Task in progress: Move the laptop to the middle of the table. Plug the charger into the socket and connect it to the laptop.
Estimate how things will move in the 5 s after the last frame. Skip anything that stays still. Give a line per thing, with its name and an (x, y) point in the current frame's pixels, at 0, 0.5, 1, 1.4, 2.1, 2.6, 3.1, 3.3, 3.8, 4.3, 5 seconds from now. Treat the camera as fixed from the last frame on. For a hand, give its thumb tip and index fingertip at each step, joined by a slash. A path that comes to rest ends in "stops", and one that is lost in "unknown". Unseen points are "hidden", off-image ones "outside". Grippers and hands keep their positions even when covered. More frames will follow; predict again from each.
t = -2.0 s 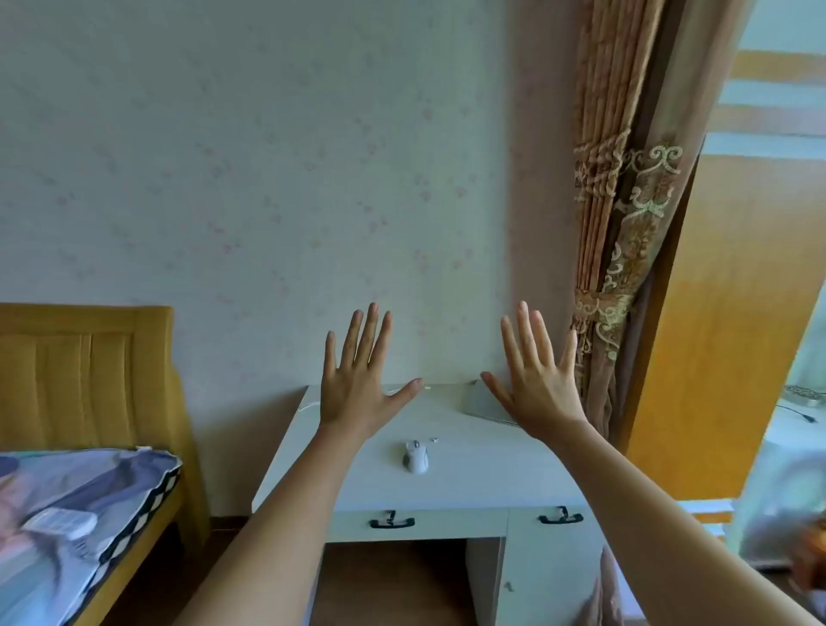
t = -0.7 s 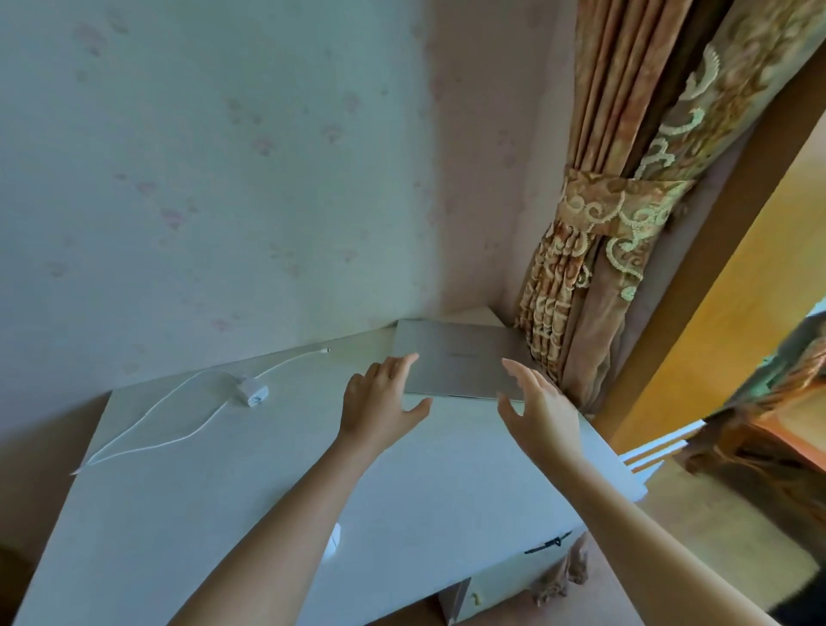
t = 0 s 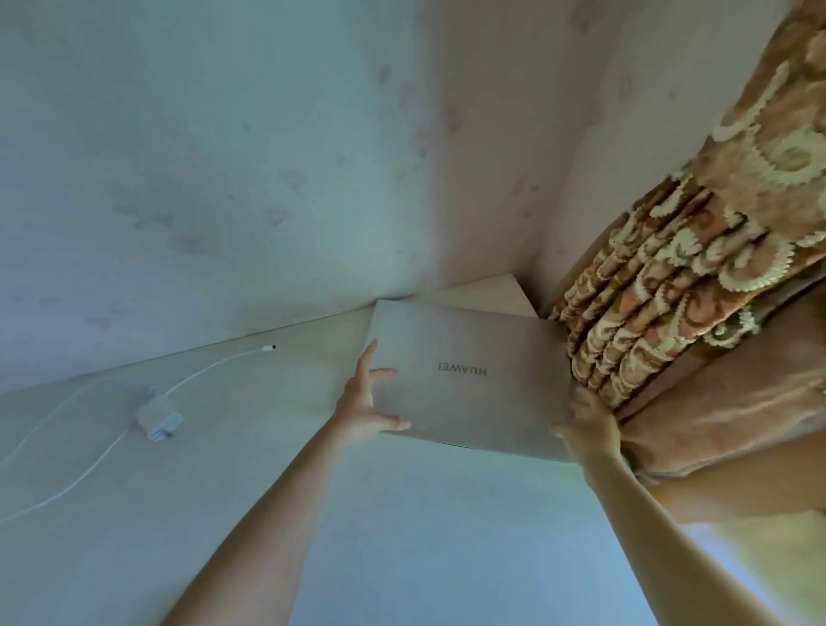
silver Huawei laptop: (470, 374) (459, 373) (429, 399) (367, 442) outside outside outside stops
white charger with cable: (159, 418) (159, 418) (159, 418) (159, 418) (159, 418) (159, 418) (159, 418) (159, 418) (159, 418) (156, 406) outside
left hand: (411, 427)/(376, 344) (384, 382)/(346, 333) (343, 404)/(332, 363) (263, 473)/(240, 423) outside outside outside outside outside/(78, 591) (48, 616)/(50, 560) outside
right hand: (553, 431)/(575, 391) (536, 395)/(568, 370) (500, 406)/(539, 383) (448, 438)/(481, 396) (179, 587)/(234, 517) outside/(182, 580) outside/(172, 612) outside/(152, 596) (127, 555)/(154, 504) (129, 450)/(137, 411) outside

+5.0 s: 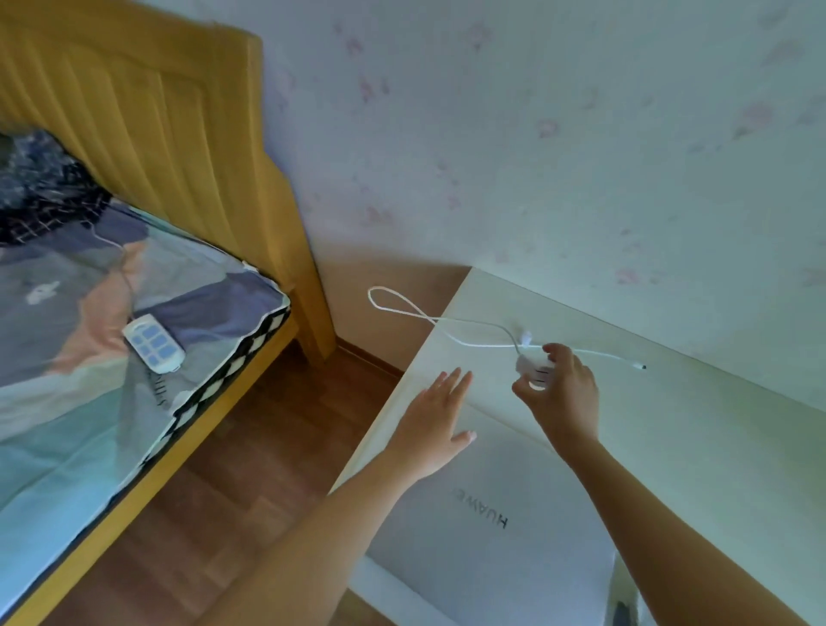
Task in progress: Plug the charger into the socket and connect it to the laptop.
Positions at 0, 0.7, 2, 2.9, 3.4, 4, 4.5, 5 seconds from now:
white charger with cable: (536, 369) (191, 343) (174, 344) (173, 351) (177, 359) (155, 344) (138, 336) (130, 338)
left hand: (479, 426)/(472, 367) (188, 357)/(182, 347) (167, 366)/(152, 335) (163, 366)/(156, 341) (163, 377)/(153, 340) (192, 317)/(194, 318) (248, 282)/(268, 317) (293, 297)/(310, 294)
right hand: (523, 383)/(547, 352) (145, 355)/(196, 316) (169, 344)/(160, 335) (176, 365)/(165, 358) (175, 377)/(166, 365) (212, 324)/(206, 318) (259, 306)/(252, 291) (278, 342)/(278, 337)

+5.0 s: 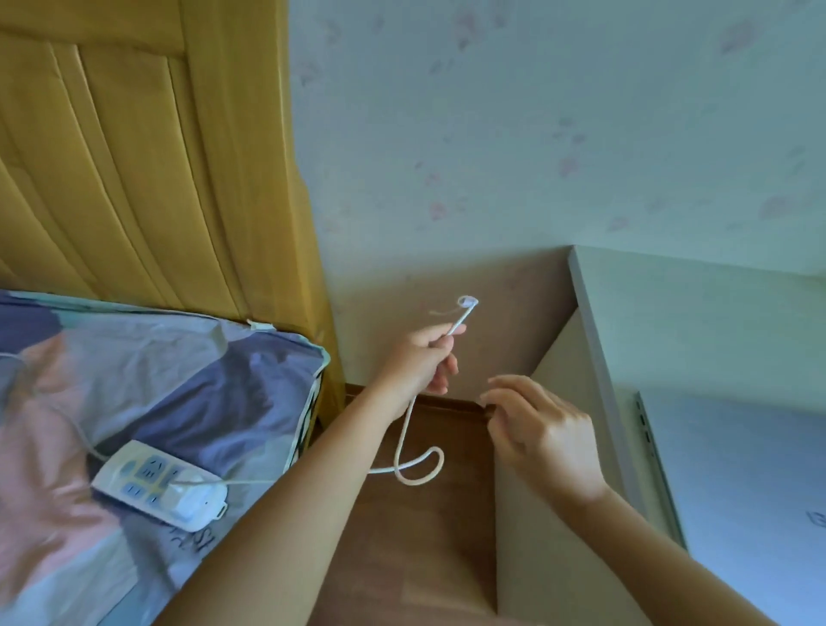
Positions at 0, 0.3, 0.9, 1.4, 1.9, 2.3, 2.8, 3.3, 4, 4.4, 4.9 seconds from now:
white charger with cable: (187, 496) (216, 515) (255, 525) (269, 522) (271, 519) (265, 517) (269, 517) (274, 515) (490, 449) stops
left hand: (446, 338)/(464, 327) (540, 430)/(569, 426) (676, 362)/(642, 386) (665, 388)/(656, 381) (637, 406)/(625, 399) (628, 414)/(631, 404) (633, 409)/(635, 405) (626, 412)/(632, 404) (630, 403)/(639, 392) (614, 413)/(633, 404) (612, 414)/(633, 404)
right hand: (498, 408)/(486, 401) (616, 358)/(661, 316) (606, 546)/(586, 488) (605, 552)/(577, 504) (706, 471)/(695, 394) (693, 465)/(673, 394) (696, 468)/(672, 398) (693, 465)/(672, 397) (653, 432)/(643, 391) (652, 435)/(639, 396) (645, 434)/(640, 398)

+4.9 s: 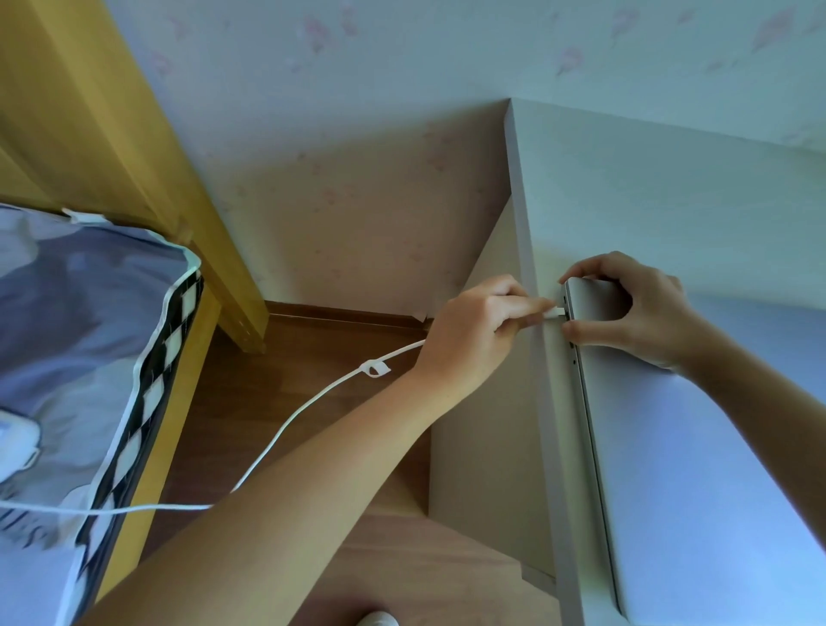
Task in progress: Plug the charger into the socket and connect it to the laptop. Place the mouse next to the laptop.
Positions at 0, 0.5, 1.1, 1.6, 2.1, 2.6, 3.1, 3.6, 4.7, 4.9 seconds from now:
silver Huawei laptop: (731, 458) (731, 458) (731, 458) (731, 458) (731, 458) (731, 458) (731, 458) (731, 458) (814, 442) (806, 445)
white charger with cable: (374, 368) (375, 357) (373, 357) (373, 355) (389, 321) stops
left hand: (522, 309)/(551, 294) (543, 290)/(557, 279) (520, 292)/(552, 278) (534, 298)/(556, 285) (579, 293)/(582, 249) outside outside outside outside outside
right hand: (558, 331)/(559, 285) (563, 335)/(559, 284) (562, 332)/(559, 283) (562, 331)/(559, 285) (591, 302)/(585, 261) outside outside outside outside outside

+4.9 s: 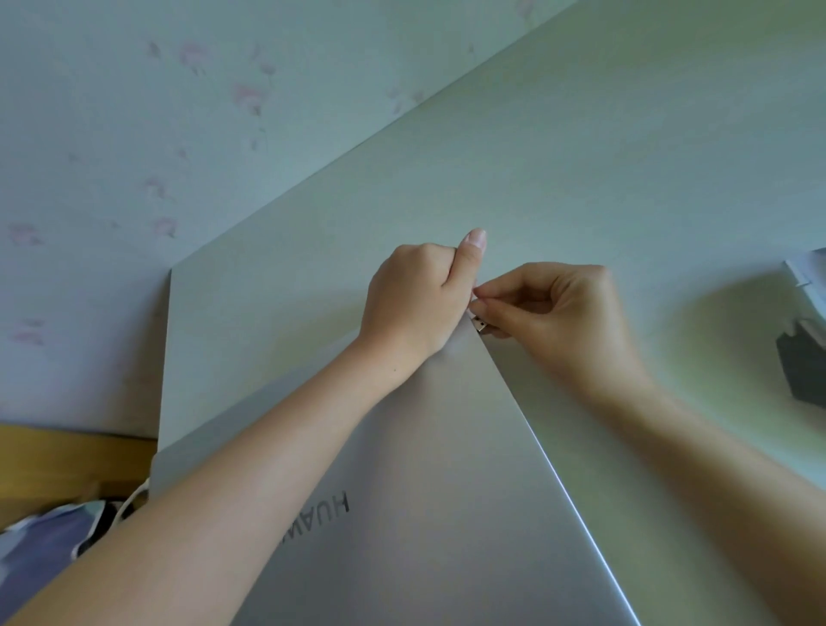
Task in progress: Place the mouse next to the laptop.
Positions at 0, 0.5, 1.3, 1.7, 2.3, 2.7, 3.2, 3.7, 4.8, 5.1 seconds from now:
silver Huawei laptop: (342, 516) (343, 497) stops
white wireless mouse: (804, 325) (804, 325) (804, 325) (804, 325) (804, 325) (785, 327) (622, 390) (594, 398) (609, 327) (598, 324)
left hand: (476, 225)/(470, 297) (456, 312)/(465, 278) (456, 353)/(450, 289) (455, 352)/(450, 291) (595, 347)/(589, 302) (633, 315)/(634, 242) (634, 314)/(633, 238) (621, 352)/(604, 248) (507, 339)/(476, 285) (509, 341)/(478, 304)
right hand: (476, 300)/(475, 300) (485, 326)/(472, 321) (456, 395)/(484, 340) (461, 390)/(484, 335) (734, 359)/(750, 275) (736, 299)/(752, 231) (670, 273)/(574, 267) (630, 285)/(541, 268) (566, 354)/(579, 297) (571, 333)/(587, 296)

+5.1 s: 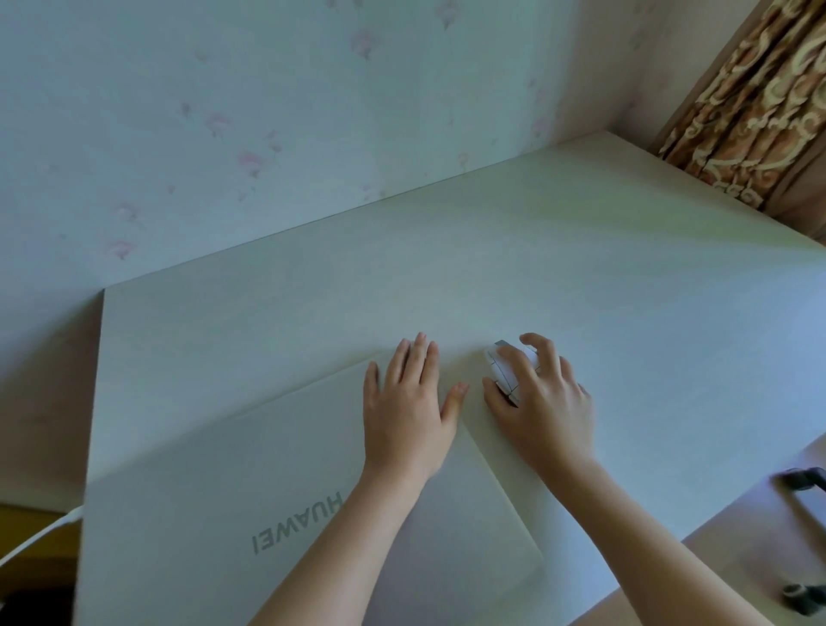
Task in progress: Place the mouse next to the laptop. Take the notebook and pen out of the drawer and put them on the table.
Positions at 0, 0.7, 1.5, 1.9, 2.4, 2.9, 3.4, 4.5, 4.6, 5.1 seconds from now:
white wireless mouse: (515, 373) (515, 374) (518, 401) (518, 401) (518, 401) (518, 401) hidden hidden hidden hidden

